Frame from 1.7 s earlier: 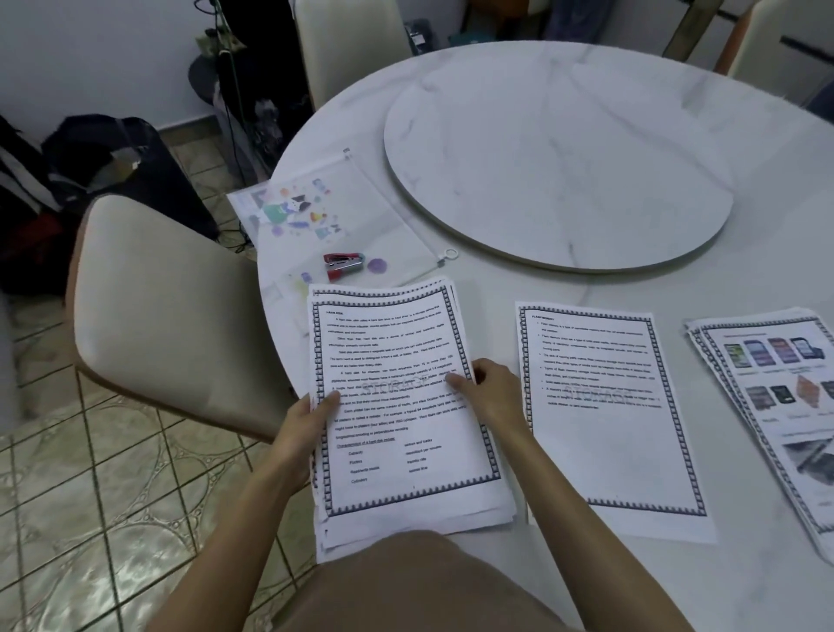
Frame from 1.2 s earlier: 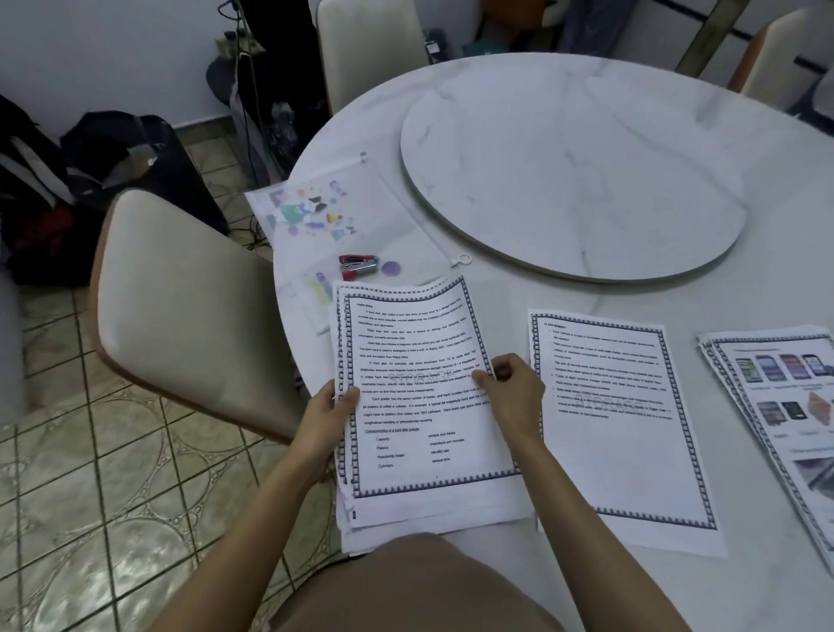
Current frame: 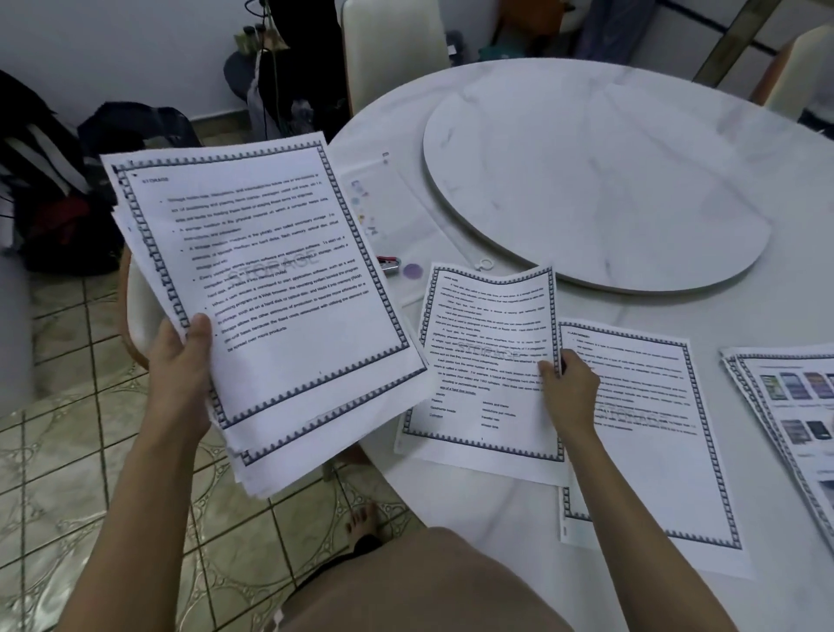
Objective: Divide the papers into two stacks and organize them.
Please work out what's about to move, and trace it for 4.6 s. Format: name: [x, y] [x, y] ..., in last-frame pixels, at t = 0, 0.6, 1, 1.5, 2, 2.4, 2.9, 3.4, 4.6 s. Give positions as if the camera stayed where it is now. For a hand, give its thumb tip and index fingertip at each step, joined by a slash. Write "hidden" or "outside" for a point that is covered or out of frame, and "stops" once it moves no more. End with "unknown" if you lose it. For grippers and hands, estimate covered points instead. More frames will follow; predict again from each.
stack of bordered printed pages: [271, 306] [383, 360] [384, 367] [405, 359] [359, 360] [289, 293] [329, 304] [393, 360] [315, 291]
text sheet with two-column list: [489, 367] [409, 417] stops
bulleted text sheet headed Storage: [267, 280] [383, 334] [385, 341] [405, 327] [481, 293] [494, 318] [485, 328] [500, 304] [500, 304]
text sheet with numbered list: hidden hidden hidden hidden [363, 344] [291, 285] [329, 295] [389, 346] [484, 336]
left hand: [206, 309]/[221, 285] [320, 348]/[321, 331] [312, 347]/[319, 335] [336, 345]/[339, 333] [292, 331]/[303, 326] [211, 288]/[225, 279] [241, 289]/[259, 282] [323, 324]/[337, 322] [256, 267]/[266, 257]
right hand: [547, 361]/[547, 370] [479, 326]/[492, 312] [454, 345]/[462, 358] [474, 325]/[477, 337] [547, 297]/[546, 301] [548, 335]/[550, 337] [530, 351]/[529, 356] [470, 337]/[475, 332] [561, 343]/[565, 345]

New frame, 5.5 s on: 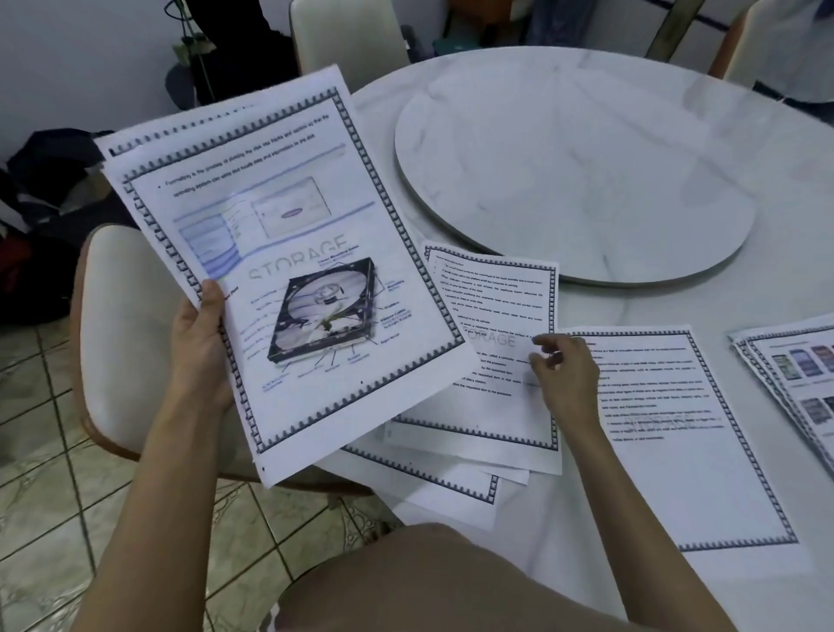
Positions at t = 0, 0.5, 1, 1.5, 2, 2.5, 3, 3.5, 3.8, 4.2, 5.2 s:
stack of bordered printed pages: [293, 274] [409, 357] [409, 384] [380, 363] [352, 324] [360, 306] [393, 341] [409, 349] [414, 360] [396, 373] hidden
sheet with hard drive picture: [297, 274] [409, 356] [426, 364] [540, 313] [538, 326] [526, 327] [541, 321] stops
text sheet with long bullet list: hidden hidden hidden [381, 361] [353, 325] [361, 306] [393, 338] [409, 345] [414, 355] [443, 344] [666, 425]
sheet with printed table: hidden hidden hidden hidden hidden hidden hidden hidden hidden [333, 357] [412, 379]
left hand: [214, 279]/[226, 268] [335, 327]/[348, 316] [346, 352]/[352, 340] [317, 339]/[328, 327] [287, 309]/[299, 302] [284, 298]/[294, 287] [331, 322]/[341, 311] [340, 331]/[349, 323] [338, 333]/[351, 329] [334, 345]/[350, 343] [348, 367]/[353, 366]
right hand: [535, 353]/[534, 340] [486, 345]/[487, 346] [502, 348]/[498, 374] [607, 341]/[606, 341] [597, 356]/[599, 355] [567, 361]/[566, 362] [509, 345]/[504, 345] [498, 359]/[503, 356] [485, 370]/[497, 368] [530, 357]/[532, 357] [783, 458]/[779, 448]

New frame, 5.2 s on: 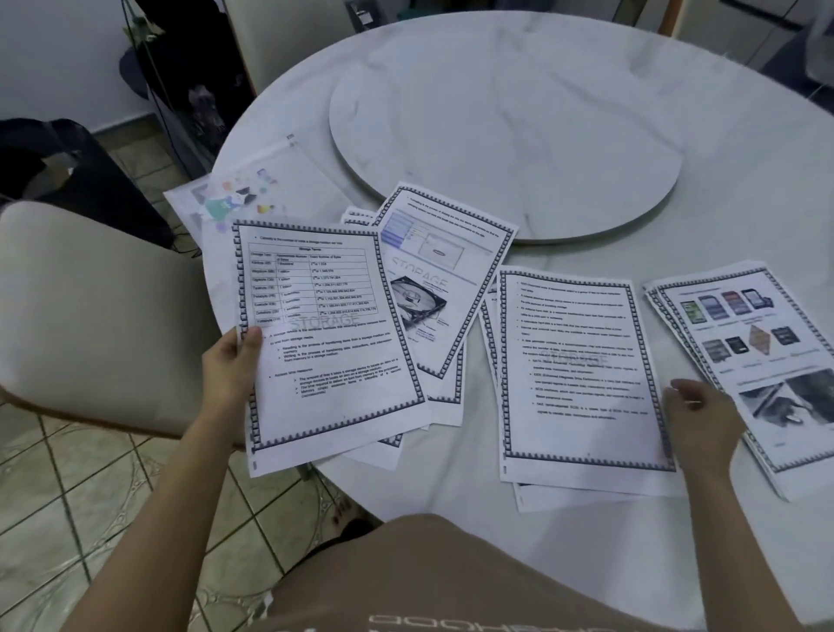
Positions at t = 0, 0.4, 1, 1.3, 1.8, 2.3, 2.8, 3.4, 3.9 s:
text sheet with numbered list: [446, 388] [446, 388] [446, 388] [446, 388] [446, 388] [446, 388] [446, 388] [446, 388] [404, 313]
sheet with hard drive picture: [437, 274] [437, 274] [437, 274] [400, 280] [401, 273] [392, 266] [431, 226] [230, 355] [241, 373]
sheet with printed table: [326, 336] [281, 370] [255, 381] [251, 359] [256, 333] [263, 338] [260, 349] hidden hidden
left hand: [258, 326]/[267, 326] [207, 371]/[215, 364] [168, 376]/[184, 375] [175, 339]/[190, 344] [187, 309]/[202, 310] [192, 316]/[207, 317] [184, 328]/[202, 327] [199, 346]/[208, 340] [190, 363]/[198, 356]
right hand: [672, 391]/[672, 384] [575, 334]/[577, 326] [487, 300]/[498, 300] [485, 282]/[499, 283] [477, 275]/[491, 281] [471, 265]/[470, 272] [532, 237]/[527, 253] [328, 313]/[325, 325] [435, 316]/[478, 304]

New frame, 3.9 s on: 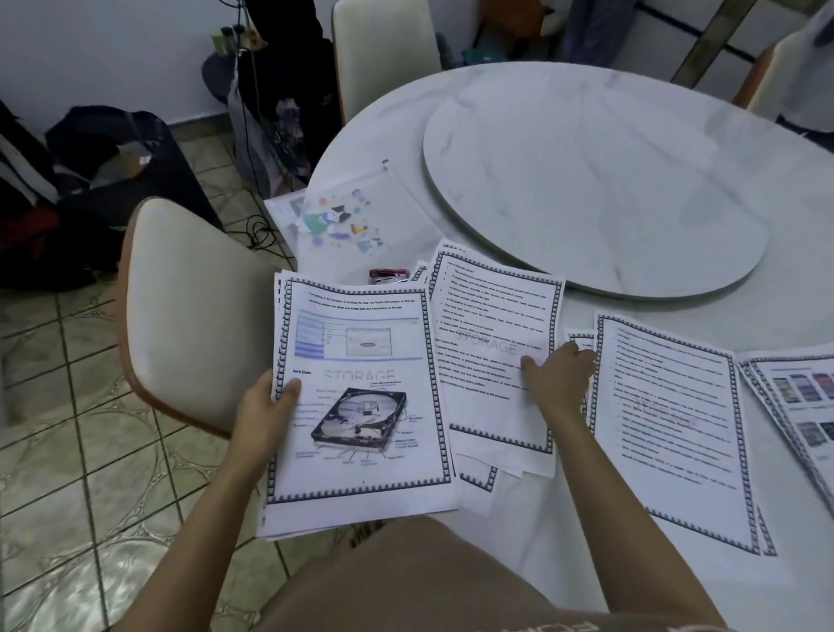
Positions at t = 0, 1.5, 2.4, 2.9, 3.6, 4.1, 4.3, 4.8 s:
text sheet with numbered list: [495, 352] [660, 430] [675, 428] [675, 428] [675, 428] hidden hidden hidden
sheet with hard drive picture: [358, 397] [338, 405] [357, 380] [396, 372] [529, 379] [676, 431] [682, 436] [687, 433]
sheet with printed table: hidden hidden hidden [280, 373] [382, 394] [434, 407] [442, 408] [443, 404]
left hand: [295, 377]/[298, 370] [277, 401]/[271, 391] [292, 385]/[288, 366] [284, 351]/[295, 346] [333, 371]/[337, 364] [375, 382]/[372, 374] [386, 384]/[382, 376] [389, 380]/[387, 366]
right hand: [525, 359]/[569, 353] [748, 412]/[753, 411] [437, 371]/[443, 368] [470, 359]/[469, 371] [609, 377]/[602, 376] [773, 437]/[766, 435] [782, 449]/[778, 444] [734, 415]/[733, 404]

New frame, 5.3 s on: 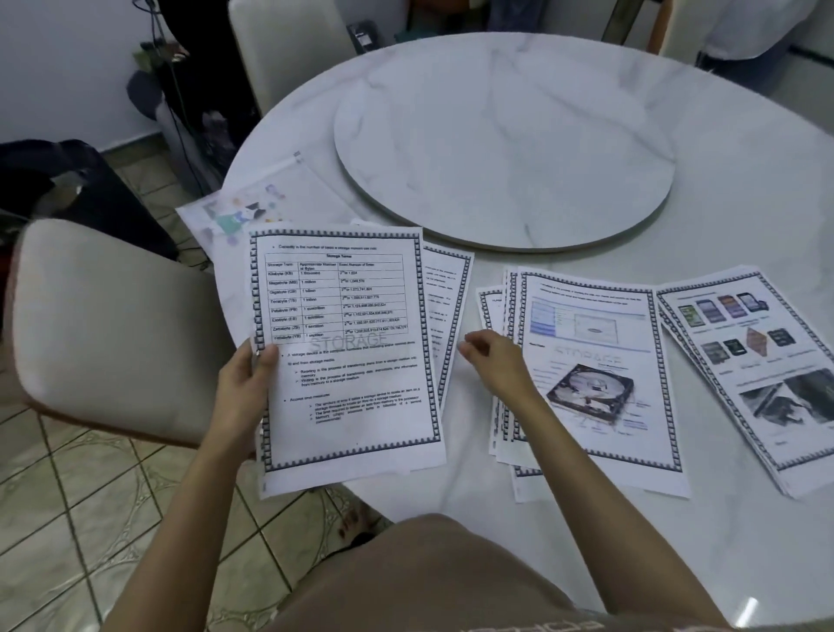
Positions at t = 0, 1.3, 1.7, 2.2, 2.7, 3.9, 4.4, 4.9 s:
text sheet with two-column list: [391, 445] [391, 445] [391, 445] [391, 445] [391, 445] [528, 341] [580, 379] [576, 373]
bulleted text sheet headed Storage: [446, 300] [412, 295] [318, 274] [209, 311] [237, 326] [288, 313] [329, 328] [334, 312]
sheet with printed table: [344, 352] [252, 327] [247, 337] [165, 292] [179, 286] [206, 275] [228, 286] [228, 278]
left hand: [276, 343]/[287, 330] [177, 302]/[185, 299] [176, 315]/[189, 313] [180, 312]/[189, 311] [190, 323]/[195, 317] [224, 322]/[233, 316] [252, 334]/[256, 326] [256, 325]/[267, 313]
right hand: [461, 341]/[465, 337] [511, 292]/[517, 290] [448, 282]/[441, 285] [332, 322]/[332, 330] [395, 316]/[404, 310] [597, 301]/[599, 306] [657, 346]/[668, 340] [469, 315]/[460, 311]

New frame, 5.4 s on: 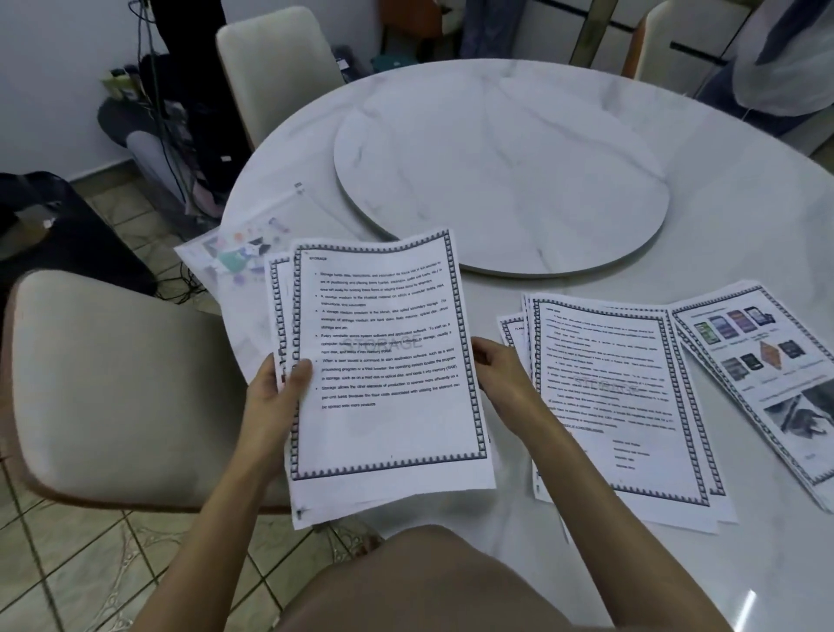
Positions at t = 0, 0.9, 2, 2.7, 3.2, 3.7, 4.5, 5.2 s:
stack of bordered printed pages: hidden hidden hidden [589, 441] [578, 436] [619, 327] [610, 333] [595, 327]
bulleted text sheet headed Storage: [384, 365] [423, 372] [595, 412] [589, 437] [578, 433] [614, 334] [610, 333] [595, 327]
sheet with printed table: [279, 313] [561, 363] [666, 397] hidden hidden hidden hidden hidden
left hand: [305, 357]/[307, 342] [352, 379]/[360, 363] [536, 413]/[527, 401] [526, 420]/[481, 409] [523, 412]/[518, 392] [543, 329]/[526, 303] [530, 360]/[522, 339] [512, 385]/[514, 368]
right hand: [446, 354]/[441, 341] [623, 352]/[615, 356] [676, 415]/[682, 381] [649, 414]/[649, 396] [637, 405]/[630, 389] [710, 325]/[710, 311] [695, 350]/[689, 338] [667, 374]/[661, 368]

